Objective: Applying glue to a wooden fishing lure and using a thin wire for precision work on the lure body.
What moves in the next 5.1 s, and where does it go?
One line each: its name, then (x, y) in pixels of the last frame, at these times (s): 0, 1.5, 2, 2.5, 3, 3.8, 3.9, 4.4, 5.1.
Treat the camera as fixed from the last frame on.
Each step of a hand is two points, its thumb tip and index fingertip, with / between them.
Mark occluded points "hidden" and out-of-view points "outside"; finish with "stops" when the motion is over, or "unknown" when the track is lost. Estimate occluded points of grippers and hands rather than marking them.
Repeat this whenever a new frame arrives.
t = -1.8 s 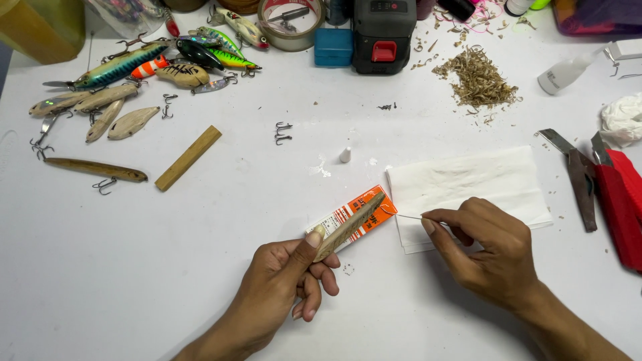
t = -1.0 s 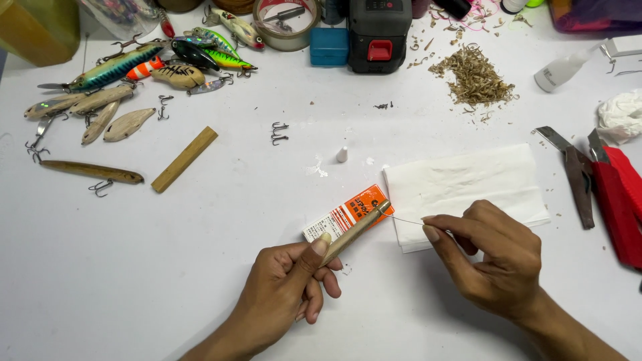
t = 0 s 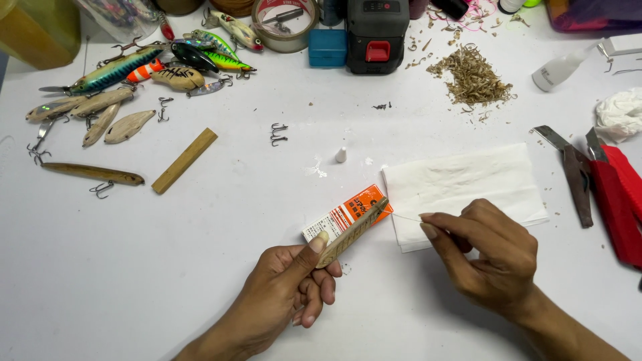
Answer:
carved wooden lure body: (352, 233) (347, 215) (359, 226) (358, 224) (344, 211) (346, 212) (346, 212) (358, 225) (359, 224)
left hand: (321, 237)/(336, 279) (319, 242)/(328, 242) (328, 250)/(336, 252) (325, 249)/(336, 251) (316, 237)/(326, 238) (318, 238)/(326, 239) (318, 239)/(325, 240) (327, 249)/(337, 253) (328, 251)/(337, 253)

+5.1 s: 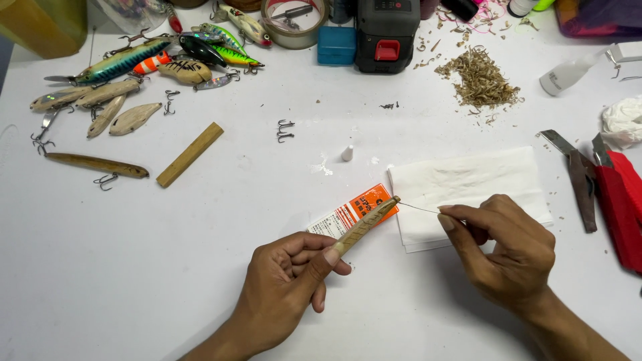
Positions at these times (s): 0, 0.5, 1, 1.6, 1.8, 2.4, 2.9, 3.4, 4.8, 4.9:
carved wooden lure body: (366, 224) (366, 224) (367, 223) (354, 211) (353, 211) (343, 208) (345, 208) (341, 205) (364, 223) (364, 223)
thin bent wire: (419, 209) (413, 214) (414, 213) (410, 214) (406, 215) (406, 212) (407, 211) (404, 212) (409, 220) (404, 220)
left hand: (335, 250)/(343, 252) (334, 250)/(342, 252) (334, 251)/(340, 251) (326, 242)/(329, 237) (324, 241)/(326, 235) (314, 230)/(317, 235) (316, 231)/(319, 234) (312, 228)/(316, 230) (333, 245)/(337, 244) (334, 246)/(338, 245)
right hand: (444, 214)/(449, 210) (441, 219)/(442, 214) (441, 218)/(445, 213) (439, 216)/(439, 214) (433, 220)/(432, 218) (432, 216)/(432, 213) (434, 217)/(432, 206) (431, 216)/(430, 208) (435, 228)/(437, 219) (433, 227)/(432, 221)

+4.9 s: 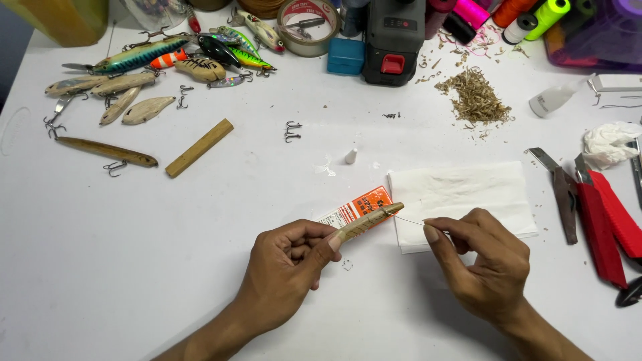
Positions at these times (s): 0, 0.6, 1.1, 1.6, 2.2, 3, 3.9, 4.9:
carved wooden lure body: (367, 221) (370, 217) (366, 211) (363, 207) (363, 208) (371, 219) (368, 217) (361, 211)
thin bent wire: (405, 220) (411, 216) (421, 210) (409, 217) (407, 218) (418, 222) (423, 213) (405, 218)
left hand: (338, 241)/(341, 241) (340, 241)/(343, 237) (336, 236)/(338, 228) (332, 232)/(334, 221) (332, 234)/(334, 223) (339, 246)/(342, 229) (338, 243)/(340, 226) (331, 237)/(331, 221)
right hand: (431, 227)/(431, 222) (438, 226)/(438, 220) (452, 219)/(451, 216) (436, 223)/(434, 221) (435, 224)/(433, 222) (444, 232)/(445, 226) (453, 221)/(453, 219) (432, 226)/(429, 221)

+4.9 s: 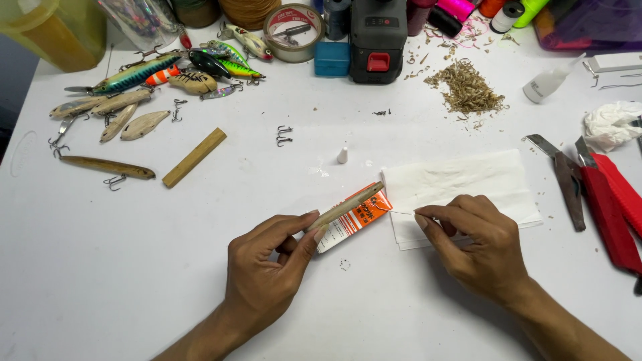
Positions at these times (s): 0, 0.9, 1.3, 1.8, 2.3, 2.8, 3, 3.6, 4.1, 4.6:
thin bent wire: (396, 212) (397, 207) (398, 207) (404, 208) (393, 216) (400, 207) (406, 204) (401, 209) stops
right hand: (424, 218)/(420, 213) (426, 211)/(424, 205) (426, 211)/(424, 204) (433, 213)/(435, 209) (422, 225)/(423, 220) (428, 216)/(430, 211) (436, 209)/(435, 204) (426, 213)/(427, 210) (435, 218)/(441, 211) (431, 218)/(434, 213)

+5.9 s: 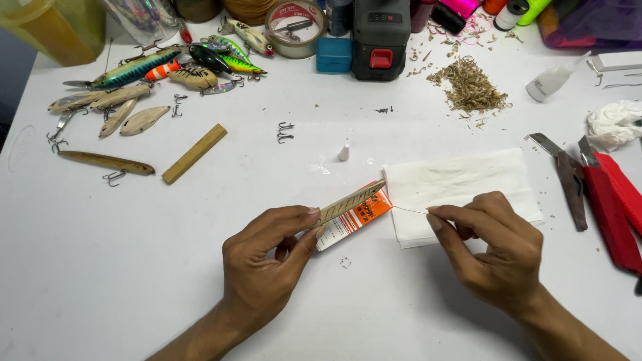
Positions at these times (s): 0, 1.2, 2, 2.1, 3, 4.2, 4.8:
carved wooden lure body: (349, 203) (336, 193) (336, 194) (336, 194) (335, 193) (331, 195) (330, 196)
thin bent wire: (406, 210) (401, 200) (373, 235) (376, 240) stops
small white glue bottle: (550, 83) (550, 83) (550, 83) (550, 83) (557, 83) (421, 220) (412, 215)
left hand: (316, 232)/(318, 218) (308, 223)/(307, 205) stops
right hand: (437, 215)/(439, 212) (424, 221)/(426, 216) (383, 249)/(394, 247) (398, 238)/(408, 233) (546, 63)/(564, 99) (415, 233)/(417, 213) (404, 229)/(414, 213)

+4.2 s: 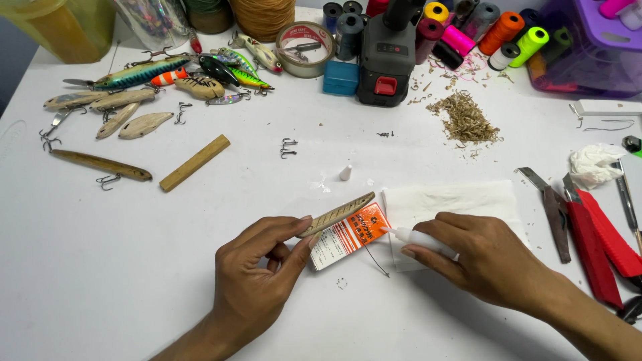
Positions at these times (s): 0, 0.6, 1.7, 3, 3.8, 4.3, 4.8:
small white glue bottle: (425, 244) (418, 238) (420, 239) (541, 127) (553, 119) (552, 120) (558, 119)
right hand: (414, 255)/(416, 236) (405, 251)/(414, 236) (407, 254)/(414, 239) (538, 116)/(551, 143) (540, 119)/(550, 140) (544, 114)/(582, 115) (443, 208)/(437, 204)

